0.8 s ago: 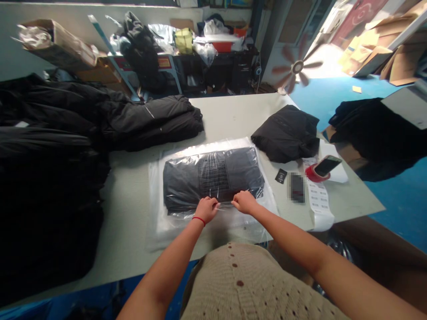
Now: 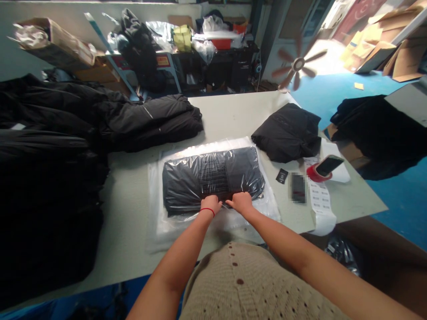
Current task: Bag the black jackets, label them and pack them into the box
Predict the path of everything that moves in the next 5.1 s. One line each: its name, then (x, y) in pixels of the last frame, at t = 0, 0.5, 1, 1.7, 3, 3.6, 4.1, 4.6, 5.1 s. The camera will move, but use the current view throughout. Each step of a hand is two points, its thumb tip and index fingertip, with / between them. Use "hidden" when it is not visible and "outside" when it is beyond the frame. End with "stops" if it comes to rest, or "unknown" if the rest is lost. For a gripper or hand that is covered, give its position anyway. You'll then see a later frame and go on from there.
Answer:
left hand: (221, 202)/(217, 205) (220, 202)/(217, 205) (219, 204)/(215, 203) (203, 221)/(202, 217) (206, 218)/(204, 214) (204, 212)/(203, 213) (204, 214)/(204, 215) (208, 216)/(206, 214) (201, 220)/(203, 221)
right hand: (226, 201)/(234, 202) (242, 199)/(246, 200) stops

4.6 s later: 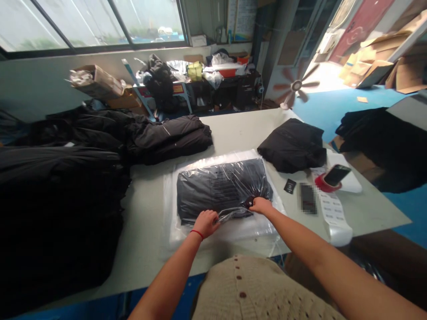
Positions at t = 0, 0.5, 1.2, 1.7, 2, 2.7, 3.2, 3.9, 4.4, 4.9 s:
left hand: (219, 224)/(217, 222) (213, 228)/(214, 229) (212, 220)/(212, 222) (210, 218)/(209, 220) (211, 214)/(211, 214) (207, 213)/(201, 212) unknown
right hand: (250, 208)/(254, 208) (250, 208)/(254, 208) (250, 208)/(254, 208) (250, 209)/(254, 209) (250, 208)/(254, 208) (244, 204)/(245, 203) (214, 217)/(214, 215) (212, 231)/(211, 230) (212, 255)/(212, 253) (245, 235)/(247, 229)

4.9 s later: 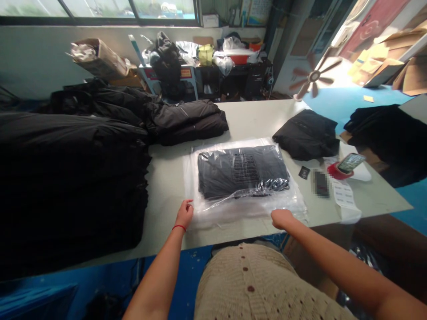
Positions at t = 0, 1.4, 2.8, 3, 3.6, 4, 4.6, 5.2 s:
left hand: (191, 208)/(192, 202) (200, 199)/(200, 207) (194, 189)/(195, 202) (193, 188)/(194, 201) (203, 183)/(199, 180) (258, 191)/(260, 186) (269, 189)/(269, 187) (266, 190)/(268, 188)
right hand: (263, 211)/(264, 206) (224, 195)/(230, 197) (236, 192)/(236, 179) (238, 188)/(235, 178) (279, 201)/(283, 199) (308, 208)/(305, 210) (305, 205)/(302, 197) (290, 197)/(285, 191)

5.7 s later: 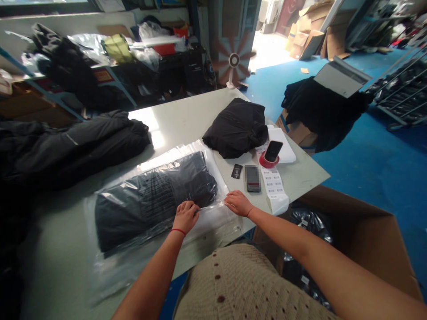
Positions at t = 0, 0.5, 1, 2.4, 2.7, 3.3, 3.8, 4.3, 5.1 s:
black jacket in clear plastic bag: (158, 197) (161, 197) (161, 197) (147, 175) (117, 169) (174, 206) (175, 207) hidden hidden
left hand: (198, 212)/(199, 211) (201, 206)/(198, 210) (203, 205)/(198, 207) (133, 174)/(145, 169) (70, 205)/(87, 188) (120, 234)/(90, 243) (163, 205)/(150, 196) unknown
right hand: (225, 204)/(225, 205) (222, 193)/(226, 202) (226, 190)/(228, 192) (209, 182)/(205, 188) (205, 180)/(198, 188) (215, 185)/(228, 173) (194, 195)/(195, 179) unknown

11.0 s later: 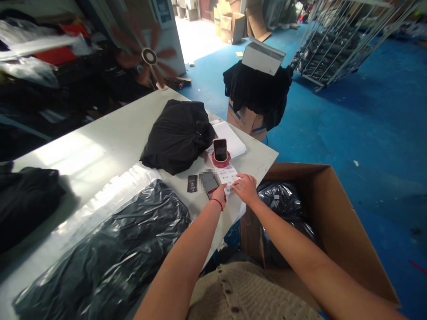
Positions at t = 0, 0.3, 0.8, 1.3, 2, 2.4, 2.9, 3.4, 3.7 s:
black jacket in clear plastic bag: (110, 262) (110, 262) (110, 262) (110, 262) (110, 262) (110, 262) (110, 275) (102, 303) (112, 312)
small white label sticker: (231, 188) (229, 194) (166, 231) (116, 271) (121, 271) (127, 271) (124, 268) (120, 284) (133, 287)
left hand: (227, 184)/(228, 186) (223, 184)/(223, 188) (162, 238)/(164, 239) (110, 282)/(114, 283) (115, 277)/(114, 277) (131, 279)/(126, 262) (123, 283)/(116, 267) outside (63, 294)/(73, 300)
right hand: (234, 186)/(233, 186) (233, 194)/(233, 195) (168, 230)/(172, 225) (124, 263)/(124, 261) (126, 264)/(125, 255) (133, 281)/(121, 269) (173, 216)/(184, 200) (171, 244)/(176, 236) (190, 267)/(195, 256)

